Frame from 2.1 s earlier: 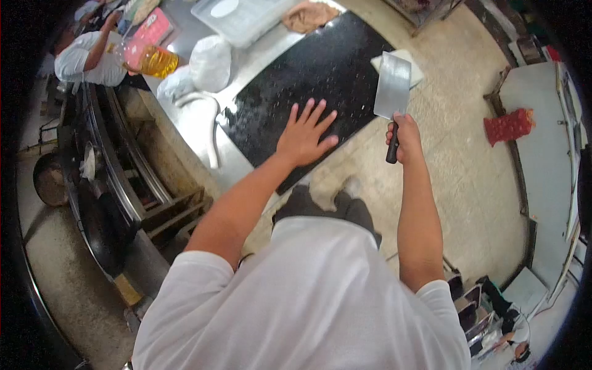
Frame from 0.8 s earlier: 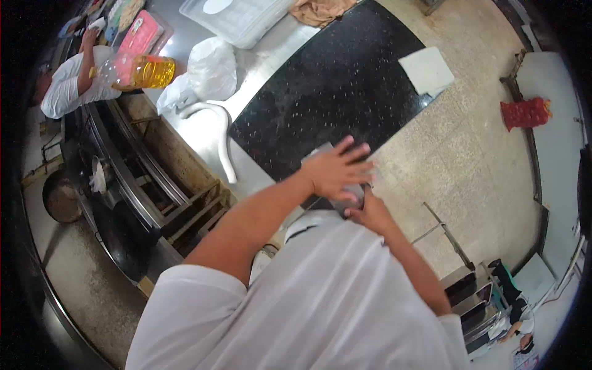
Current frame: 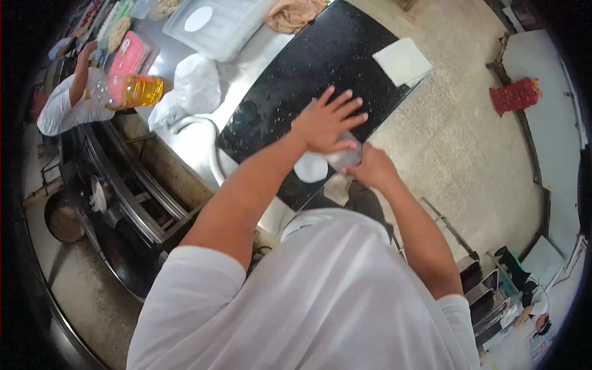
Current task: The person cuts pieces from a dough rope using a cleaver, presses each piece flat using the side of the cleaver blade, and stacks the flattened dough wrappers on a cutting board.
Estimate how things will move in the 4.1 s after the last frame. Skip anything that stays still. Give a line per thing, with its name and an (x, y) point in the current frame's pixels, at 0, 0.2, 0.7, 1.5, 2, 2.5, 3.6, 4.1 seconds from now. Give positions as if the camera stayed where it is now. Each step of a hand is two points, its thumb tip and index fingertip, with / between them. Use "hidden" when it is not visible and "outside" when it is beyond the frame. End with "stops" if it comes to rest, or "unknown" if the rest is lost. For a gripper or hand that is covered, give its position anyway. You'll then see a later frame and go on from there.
steel cleaver with black handle: (340, 153) (335, 187) (337, 178) (338, 159) (343, 199) (349, 127) (373, 159) (437, 104)
white dough piece: (311, 167) (311, 167) (311, 167) (311, 167) (311, 167) (311, 167) (375, 155) (345, 29)
left hand: (354, 143)/(364, 113) (347, 183)/(360, 155) (352, 171)/(364, 141) (350, 153)/(363, 122) (342, 167)/(323, 162) (288, 141)/(284, 133) (377, 136)/(378, 122) (336, 68)/(327, 62)
right hand: (345, 169)/(362, 148) (342, 203)/(355, 182) (345, 194)/(357, 172) (344, 179)/(357, 161) (342, 228)/(358, 219) (358, 156)/(371, 151) (387, 183)/(395, 174) (448, 141)/(447, 130)

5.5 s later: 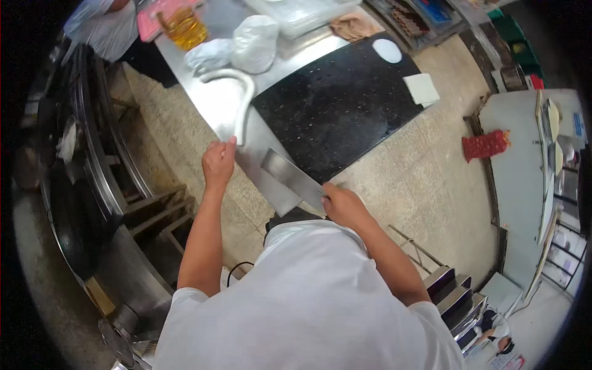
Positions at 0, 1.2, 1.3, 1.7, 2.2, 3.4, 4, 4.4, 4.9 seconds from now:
steel cleaver with black handle: (296, 180) (350, 169) (357, 157) (353, 164) (360, 163) (375, 146) (382, 143) (363, 199) (349, 155)
white dough piece: hidden hidden (365, 138) (365, 138) (365, 138) (365, 138) (365, 138) (353, 146) (362, 132)
left hand: (232, 145)/(229, 150) (368, 165)/(378, 140) (374, 146)/(383, 121) (369, 161)/(384, 144) (372, 160)/(386, 143) (391, 140)/(398, 119) (400, 131)/(412, 112) (364, 144)/(356, 137) (353, 146)/(353, 136)
right hand: (326, 199)/(328, 194) (360, 174)/(365, 177) (370, 152)/(374, 156) (361, 180)/(370, 165) (365, 180)/(380, 167) (382, 162)/(393, 149) (385, 161)/(397, 154) (372, 226)/(381, 220) (365, 169)/(371, 159)

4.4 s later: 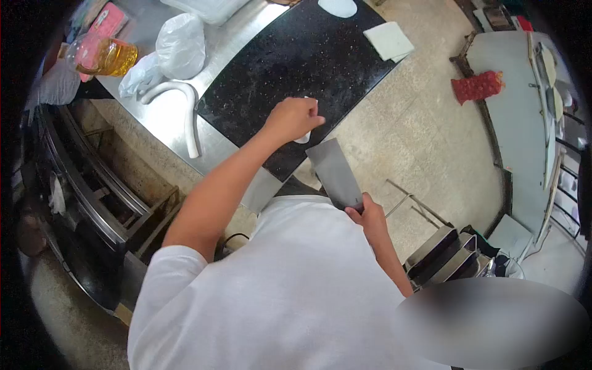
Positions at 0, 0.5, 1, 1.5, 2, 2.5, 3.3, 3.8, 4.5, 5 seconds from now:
steel cleaver with black handle: (337, 178) (308, 136) (419, 105) (387, 56) (221, 161) (282, 177) (370, 88) (326, 120) (328, 162) (328, 161)
white dough piece: (303, 131) (310, 113) (338, 5) stops
left hand: (321, 121)/(311, 114) (306, 128)/(305, 117) (325, 14)/(309, 2) (219, 151)/(205, 148) (189, 156)/(182, 151) (197, 146)/(201, 146) (337, 106)/(327, 78) (342, 97)/(347, 68) (342, 157)/(353, 133) (342, 153)/(353, 129)
right hand: (350, 206)/(361, 197) (331, 148)/(336, 134) (431, 131)/(432, 127) (390, 81)/(389, 85) (253, 175)/(253, 170) (316, 193)/(318, 185) (380, 113)/(378, 118) (338, 128)/(344, 126) (332, 178)/(343, 161) (334, 178)/(345, 163)

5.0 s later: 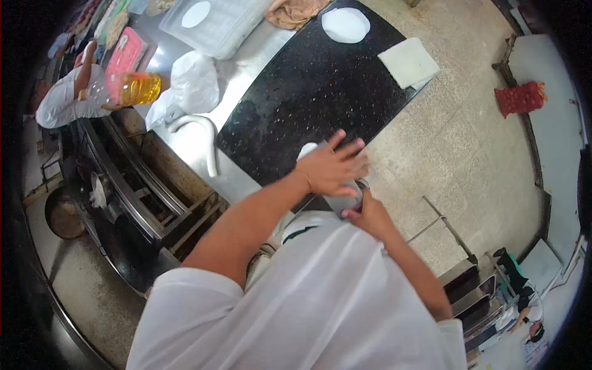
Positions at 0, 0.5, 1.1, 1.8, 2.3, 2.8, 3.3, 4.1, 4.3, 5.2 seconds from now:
steel cleaver with black handle: (340, 194) (341, 188) (342, 191) (353, 208) (327, 173) (489, 102) hidden (402, 108) (337, 139) (355, 200)
white dough piece: (309, 154) (309, 154) (309, 154) (324, 156) (317, 152) (344, 31) stops
left hand: (351, 191)/(365, 166) (352, 183)/(367, 156) (354, 188)/(368, 161) (329, 156)/(322, 142) (321, 161)/(319, 148) (390, 89)/(379, 83) (492, 236)/(475, 228) (230, 176)/(218, 174) (218, 170)/(208, 169) (309, 191)/(302, 170)
right hand: (344, 212)/(359, 197) (346, 208)/(361, 190) (346, 205)/(361, 187) (358, 239)/(371, 230) (347, 186)/(352, 171) (504, 133)/(502, 129) unknown

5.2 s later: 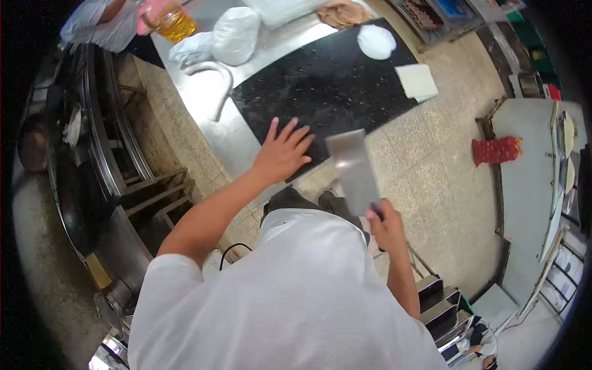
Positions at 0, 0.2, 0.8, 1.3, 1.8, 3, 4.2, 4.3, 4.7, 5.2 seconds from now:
steel cleaver with black handle: (354, 176) (446, 141) (319, 176) (326, 182) (328, 179) (356, 154) (359, 154) (358, 125) (343, 156) (438, 90)
white dough piece: hidden hidden hidden hidden (317, 138) (317, 138) (320, 133) (321, 134) (353, 110) (374, 42)
left hand: (311, 160)/(310, 139) (349, 146)/(352, 120) (342, 171)/(357, 145) (335, 184)/(357, 165) (342, 169)/(358, 149) (370, 152)/(384, 131) (328, 131)/(325, 118) (326, 130)/(325, 116) (356, 96)/(355, 84) (337, 90)/(332, 74)
right hand: (368, 212)/(372, 208) (437, 174)/(430, 175) (333, 179)/(339, 177) (329, 198)/(345, 177) (328, 193)/(345, 181) (360, 171)/(376, 159) (360, 190)/(371, 187) (359, 156)/(371, 154) (364, 180)/(371, 171) (432, 114)/(428, 117)

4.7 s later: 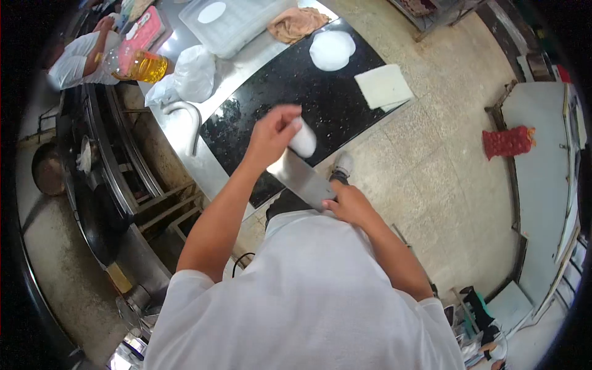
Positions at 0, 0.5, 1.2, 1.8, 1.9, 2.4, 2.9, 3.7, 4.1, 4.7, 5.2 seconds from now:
steel cleaver with black handle: (303, 181) (405, 96) (197, 185) (304, 202) (341, 195) (361, 122) (303, 166) (307, 183) (306, 200) (300, 191) (310, 195)
long white dough rope: (195, 114) (195, 114) (191, 126) (191, 132) stops
white dough piece: (302, 138) (330, 50) stops
white dough piece: hidden hidden (188, 177) (226, 172) (234, 171) (280, 167) stops
left hand: (298, 125)/(298, 110) (289, 115)/(285, 98) (193, 172)/(187, 167) (263, 181)/(259, 172) (289, 178)/(292, 157) (314, 157)/(315, 126) (318, 154)/(331, 124) (317, 185)/(335, 165) (315, 199)/(334, 177) (310, 189)/(328, 165) (309, 167)/(295, 153)
right hand: (326, 204)/(335, 193) (397, 126)/(394, 130) (210, 197)/(213, 193) (314, 236)/(323, 233) (344, 234)/(352, 233) (360, 145)/(360, 151) (308, 177)/(320, 178) (305, 203)/(329, 188) (305, 216)/(324, 201) (304, 206)/(322, 191) (305, 223)/(323, 216)

